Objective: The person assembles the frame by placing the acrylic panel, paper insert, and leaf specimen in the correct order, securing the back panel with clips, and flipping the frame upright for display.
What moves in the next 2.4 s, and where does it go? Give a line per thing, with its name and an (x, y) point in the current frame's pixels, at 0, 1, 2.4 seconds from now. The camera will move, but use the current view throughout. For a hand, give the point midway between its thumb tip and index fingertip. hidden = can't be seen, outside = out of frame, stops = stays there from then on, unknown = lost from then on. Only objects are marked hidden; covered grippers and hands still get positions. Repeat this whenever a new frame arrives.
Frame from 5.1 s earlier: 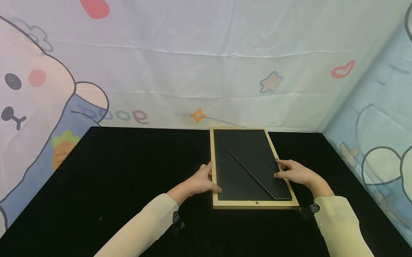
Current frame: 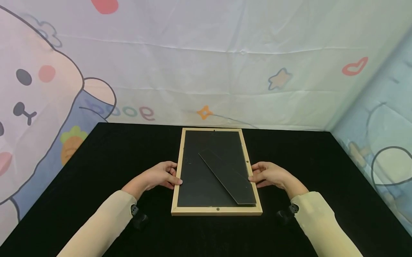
left hand: (182, 172) (183, 173) (181, 163)

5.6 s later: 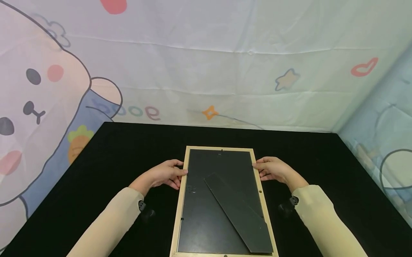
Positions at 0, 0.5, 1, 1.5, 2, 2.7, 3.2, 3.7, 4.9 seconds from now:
left hand: (187, 166) (187, 167) (187, 167) (187, 168) (187, 169) (188, 171) (189, 171) (189, 170) (183, 194)
right hand: (249, 163) (249, 163) (249, 163) (249, 163) (249, 164) (248, 164) (248, 164) (248, 163) (244, 147)

